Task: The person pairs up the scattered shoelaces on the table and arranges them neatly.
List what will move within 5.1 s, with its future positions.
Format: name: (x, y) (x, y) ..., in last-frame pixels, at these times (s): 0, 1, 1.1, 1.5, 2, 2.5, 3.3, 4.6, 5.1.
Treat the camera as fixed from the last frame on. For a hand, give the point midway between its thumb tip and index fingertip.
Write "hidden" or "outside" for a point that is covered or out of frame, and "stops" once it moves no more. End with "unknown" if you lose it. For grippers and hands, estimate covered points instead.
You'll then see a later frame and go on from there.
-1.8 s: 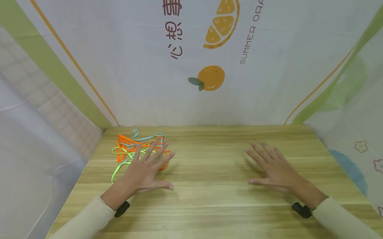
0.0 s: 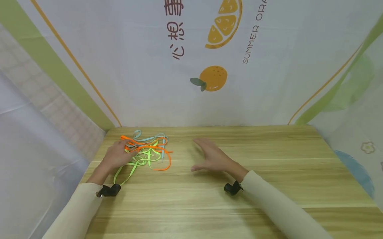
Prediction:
orange shoelace: (136, 143) (145, 145) (147, 145) (149, 149) (161, 153) (177, 161) (197, 179) (209, 186) (208, 184)
orange shoelace: (153, 149) (160, 150) (161, 150) (163, 159) (174, 168) (195, 182) (214, 206) (214, 212) (214, 212)
light blue shoelace: (147, 139) (150, 139) (151, 138) (156, 138) (165, 143) (181, 151) (201, 165) (212, 171) (208, 171)
tangle of green and blue shoelaces: (144, 157) (153, 158) (155, 159) (162, 165) (174, 170) (189, 183) (210, 202) (210, 210) (208, 211)
left hand: (132, 146) (143, 156) (145, 157) (158, 163) (169, 171) (185, 184) (205, 209) (193, 190) (192, 193)
right hand: (189, 154) (164, 150) (163, 150) (164, 156) (177, 164) (198, 177) (221, 201) (232, 182) (215, 181)

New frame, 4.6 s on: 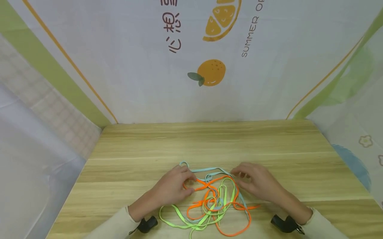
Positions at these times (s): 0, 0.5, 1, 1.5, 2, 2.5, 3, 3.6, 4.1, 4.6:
orange shoelace: (208, 184) (208, 182) (204, 178) (205, 168) (208, 166) (209, 162) (210, 150) (211, 137) (212, 138) (213, 140)
left hand: (192, 187) (191, 190) (196, 182) (195, 172) (187, 169) (180, 166) (170, 155) (156, 143) (147, 143) (140, 143)
right hand: (231, 178) (214, 177) (202, 181) (209, 172) (222, 169) (234, 165) (245, 148) (261, 137) (271, 138) (283, 140)

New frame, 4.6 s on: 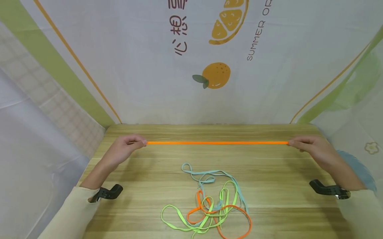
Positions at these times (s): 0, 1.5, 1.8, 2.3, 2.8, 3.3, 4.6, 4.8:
left hand: (144, 144) (149, 140) (149, 143) (148, 143) (143, 145) (139, 147) (191, 192) (197, 200)
right hand: (287, 144) (283, 143) (280, 142) (278, 144) (281, 145) (287, 146) (227, 177) (220, 183)

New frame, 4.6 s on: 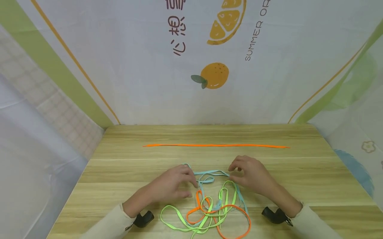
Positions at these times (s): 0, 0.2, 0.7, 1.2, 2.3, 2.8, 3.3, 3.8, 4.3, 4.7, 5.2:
orange shoelace: (214, 212) (214, 212) (211, 211) (208, 193) (219, 171) (220, 169) (219, 164) (218, 159) (216, 156) stops
left hand: (191, 192) (196, 200) (196, 204) (204, 195) (188, 176) (176, 171) (161, 167) (150, 161) (140, 157) (135, 154) (136, 153)
right hand: (226, 177) (219, 183) (209, 191) (204, 193) (229, 174) (247, 172) (264, 168) (274, 162) (283, 157) (289, 157) (290, 156)

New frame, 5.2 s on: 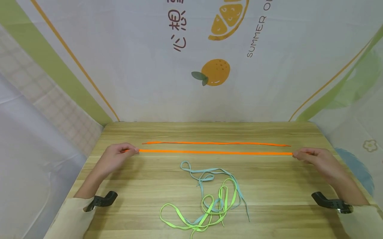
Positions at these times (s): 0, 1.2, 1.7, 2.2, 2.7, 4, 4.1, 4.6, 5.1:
light blue shoelace: (212, 169) (212, 169) (212, 169) (212, 169) (212, 169) (212, 169) (212, 169) (209, 170) (203, 172)
left hand: (135, 151) (141, 145) (140, 146) (137, 147) (135, 145) (180, 169) (181, 170) (185, 172) (187, 175)
right hand: (291, 155) (282, 147) (279, 148) (280, 148) (276, 149) (232, 164) (229, 165) (217, 170) (208, 172)

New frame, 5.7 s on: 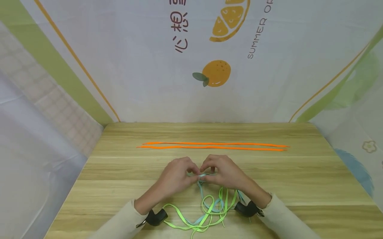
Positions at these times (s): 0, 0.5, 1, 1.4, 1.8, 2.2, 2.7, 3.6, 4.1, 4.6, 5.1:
light blue shoelace: (202, 175) (204, 169) (211, 160) (215, 156) (217, 153) (215, 147) (216, 145) (221, 140) (221, 140) (219, 143) (218, 150)
left hand: (196, 178) (199, 172) (201, 166) (197, 164) (190, 162) (177, 156) (170, 154) (160, 150) (152, 146) (147, 146) (142, 153)
right hand: (197, 177) (201, 172) (212, 162) (228, 156) (239, 152) (248, 147) (258, 144) (282, 138) (287, 140) (287, 144) unknown

